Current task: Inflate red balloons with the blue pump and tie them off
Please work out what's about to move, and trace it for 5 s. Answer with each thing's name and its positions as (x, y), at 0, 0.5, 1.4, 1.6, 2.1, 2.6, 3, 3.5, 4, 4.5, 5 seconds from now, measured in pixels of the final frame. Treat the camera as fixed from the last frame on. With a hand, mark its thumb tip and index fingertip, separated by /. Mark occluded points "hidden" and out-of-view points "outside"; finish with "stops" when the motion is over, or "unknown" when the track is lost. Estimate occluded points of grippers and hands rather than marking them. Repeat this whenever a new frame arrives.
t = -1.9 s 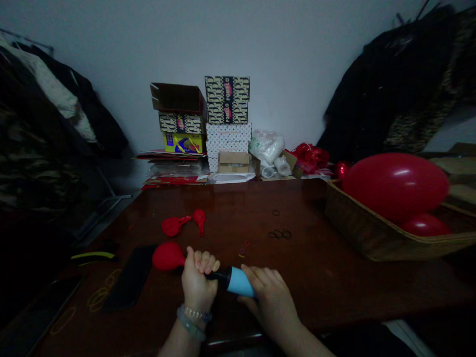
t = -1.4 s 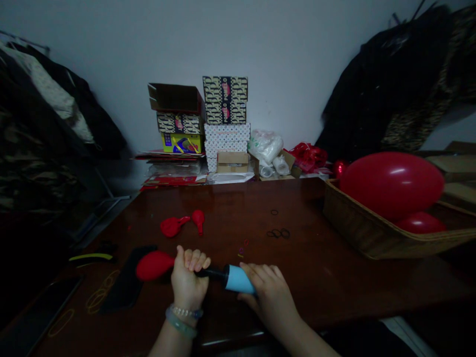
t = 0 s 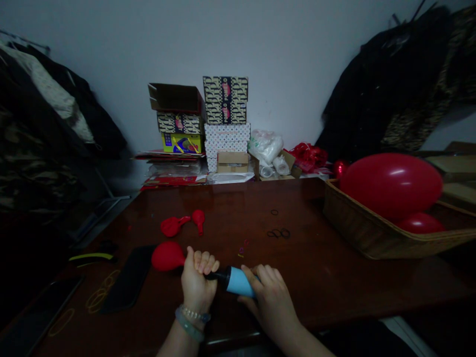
red balloon: (167, 257) (151, 257) (157, 256) (161, 255) (166, 256) (155, 255) (141, 256) (164, 255) (163, 253) (151, 254) (163, 255)
left hand: (194, 246)/(196, 270) (180, 243)/(180, 266) (186, 244)/(185, 266) (190, 243)/(190, 266) (195, 244)/(196, 267) (184, 243)/(183, 265) (171, 243)/(169, 261) (193, 244)/(192, 266) (189, 242)/(189, 264) (179, 242)/(178, 262) (190, 243)/(190, 265)

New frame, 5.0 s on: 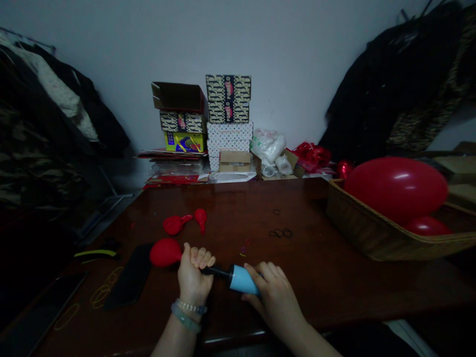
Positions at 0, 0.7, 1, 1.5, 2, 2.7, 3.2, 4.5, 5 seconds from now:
red balloon: (165, 253) (170, 251) (157, 251) (150, 255) (170, 253) (147, 253) (162, 253) (153, 255) (167, 252)
left hand: (192, 241)/(192, 263) (196, 241)/(196, 264) (185, 240)/(184, 262) (180, 241)/(177, 260) (198, 243)/(198, 265) (176, 241)/(174, 260) (191, 242)/(189, 262) (183, 243)/(179, 261) (197, 243)/(195, 262)

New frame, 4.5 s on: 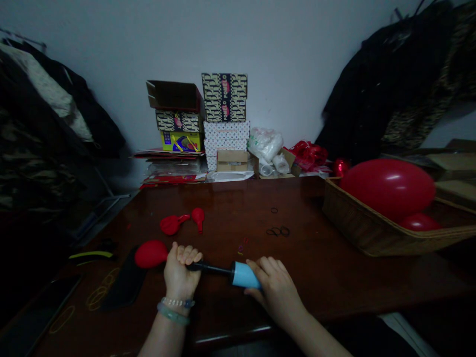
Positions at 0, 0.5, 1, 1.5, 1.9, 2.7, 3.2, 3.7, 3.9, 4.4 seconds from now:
red balloon: (151, 255) (165, 252) (167, 252) (146, 254) (161, 257) (160, 256) (156, 259) (169, 256) (169, 256) (148, 256)
left hand: (182, 242)/(178, 260) (196, 242)/(193, 262) (196, 242)/(194, 261) (177, 241)/(175, 259) (189, 243)/(188, 262) (188, 242)/(188, 262) (184, 243)/(184, 261) (197, 243)/(201, 265) (195, 242)/(199, 264) (176, 241)/(177, 259)
right hand: (250, 290)/(247, 261) (245, 294)/(243, 264) (243, 299)/(242, 265) (248, 293)/(245, 262) (250, 290)/(247, 262) (246, 292)/(244, 263) (252, 286)/(249, 263) (249, 289)/(244, 263) (248, 288)/(244, 263) (247, 286)/(246, 260)

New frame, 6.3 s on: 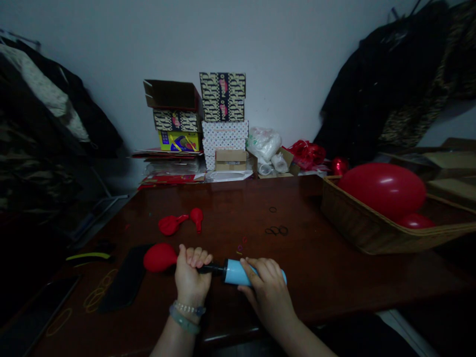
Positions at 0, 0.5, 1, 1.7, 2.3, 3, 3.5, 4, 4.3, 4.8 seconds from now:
red balloon: (159, 258) (156, 256) (135, 258) (157, 256) (152, 253) (148, 258) (162, 257) (146, 256) (138, 257) (154, 259)
left hand: (189, 243)/(188, 264) (184, 241)/(184, 262) (164, 242)/(164, 260) (188, 241)/(187, 263) (183, 239)/(181, 260) (177, 243)/(176, 263) (191, 243)/(191, 265) (177, 241)/(175, 261) (170, 241)/(168, 260) (185, 243)/(185, 264)

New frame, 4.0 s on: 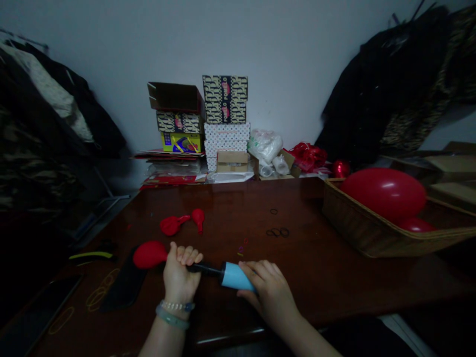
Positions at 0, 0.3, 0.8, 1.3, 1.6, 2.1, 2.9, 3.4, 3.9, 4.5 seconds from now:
red balloon: (150, 255) (142, 256) (157, 258) (158, 255) (145, 257) (149, 258) (160, 256) (142, 258) (160, 259) (151, 255)
left hand: (179, 241)/(178, 260) (173, 241)/(170, 259) (187, 243)/(187, 263) (188, 241)/(188, 263) (175, 240)/(175, 261) (180, 242)/(180, 263) (187, 242)/(188, 261) (170, 243)/(169, 259) (188, 244)/(188, 263) (180, 242)/(179, 260)

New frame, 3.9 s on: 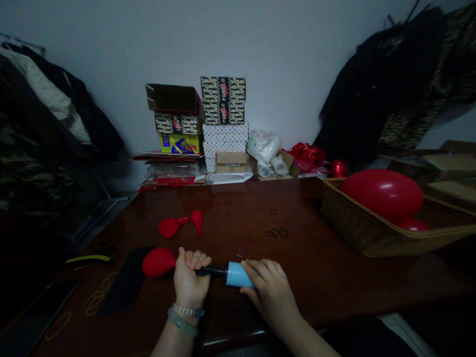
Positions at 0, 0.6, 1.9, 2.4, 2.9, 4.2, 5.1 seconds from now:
red balloon: (158, 262) (149, 258) (160, 258) (137, 256) (159, 258) (143, 256) (163, 257)
left hand: (187, 246)/(187, 266) (178, 244)/(177, 263) (190, 244)/(189, 264) (170, 242)/(165, 260) (188, 244)/(186, 263) (173, 243)/(170, 260) (191, 243)/(191, 263)

